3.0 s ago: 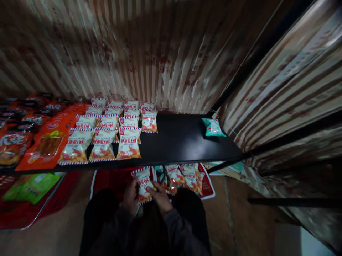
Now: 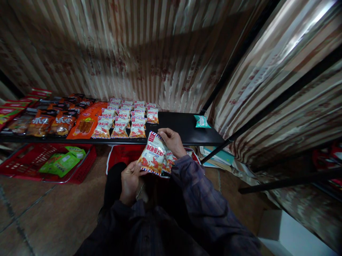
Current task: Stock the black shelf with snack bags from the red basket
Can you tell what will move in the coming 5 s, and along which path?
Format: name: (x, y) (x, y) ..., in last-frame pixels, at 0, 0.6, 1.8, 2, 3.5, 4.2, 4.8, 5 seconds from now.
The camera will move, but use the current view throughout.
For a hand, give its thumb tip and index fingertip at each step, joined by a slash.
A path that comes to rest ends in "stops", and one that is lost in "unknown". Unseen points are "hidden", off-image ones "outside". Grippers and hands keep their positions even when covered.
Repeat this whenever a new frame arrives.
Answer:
white and red shrimp snack bag: (154, 154) (147, 142) (148, 151) (150, 148) (148, 147) (150, 149) (153, 150) (153, 150)
left hand: (142, 162)/(142, 162) (140, 155)/(140, 155) (145, 127)/(145, 130) (143, 125)/(144, 126) (140, 135)/(142, 135) (137, 136)/(141, 135) (139, 137)/(141, 137) (143, 139)/(143, 138)
right hand: (160, 132)/(159, 132) (155, 154)/(153, 153) (158, 159)/(156, 161) (160, 158)/(159, 159) (157, 166)/(153, 161) (157, 161)/(158, 160) (161, 161)/(162, 162) (163, 162)/(163, 162)

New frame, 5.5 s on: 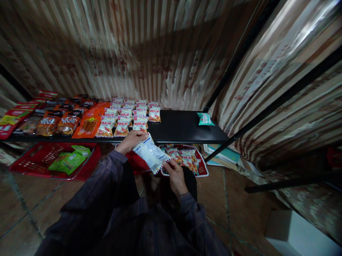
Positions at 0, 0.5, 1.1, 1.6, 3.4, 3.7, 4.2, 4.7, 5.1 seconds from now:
white and red shrimp snack bag: (151, 154) (151, 151) (153, 151) (154, 151) (151, 161) (154, 161) (160, 156) (160, 154) (160, 152)
left hand: (150, 137)/(148, 139) (147, 134)/(146, 136) (149, 134)/(147, 137) (151, 135)/(149, 137) (152, 144)/(152, 145) (151, 140)/(154, 141) (150, 146)/(150, 144) (152, 141)/(150, 142) (154, 135)/(151, 138)
right hand: (162, 162)/(163, 162) (164, 162)/(168, 163) (169, 157)/(169, 162) (167, 160)/(173, 149) (159, 174)/(151, 161) (160, 173)/(158, 158) (161, 168)/(164, 153) (169, 162)/(166, 157) (167, 160)/(166, 159)

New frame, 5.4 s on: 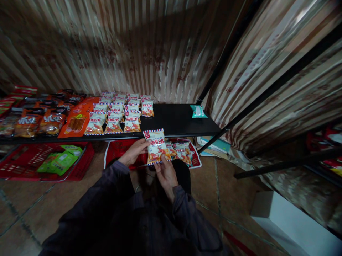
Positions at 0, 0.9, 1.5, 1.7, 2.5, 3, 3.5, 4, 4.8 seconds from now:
white and red shrimp snack bag: (156, 146) (154, 147) (154, 144) (156, 140) (155, 124) (154, 117) (151, 113) stops
left hand: (153, 141)/(152, 142) (156, 143)/(152, 138) (157, 139)/(153, 135) (157, 136)/(154, 133) (151, 130)/(150, 126) (150, 125)/(146, 118) stops
right hand: (162, 154)/(159, 153) (161, 142)/(160, 141) (160, 143)/(161, 137) (161, 140)/(162, 134) (159, 125)/(162, 120) (157, 118)/(161, 115) (154, 115)/(157, 111) stops

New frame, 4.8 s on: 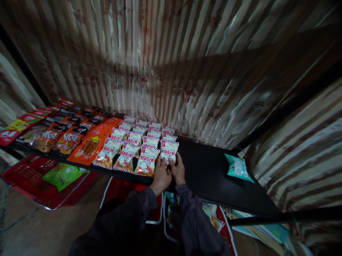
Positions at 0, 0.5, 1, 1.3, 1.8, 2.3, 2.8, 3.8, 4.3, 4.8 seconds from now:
left hand: (168, 172)/(164, 158) (168, 176)/(166, 161) (149, 164)/(155, 158) (121, 150)/(125, 142) (113, 144)/(115, 138) (119, 145)/(119, 137) (124, 147)/(126, 140) (143, 158)/(144, 149) (144, 161)/(144, 152) (143, 161)/(144, 152)
right hand: (171, 159)/(177, 152) (171, 162)/(176, 155) (157, 161)/(160, 152) (126, 150)/(129, 142) (113, 138)/(116, 135) (124, 149)/(129, 140) (128, 147)/(130, 139) (149, 159)/(152, 151) stops

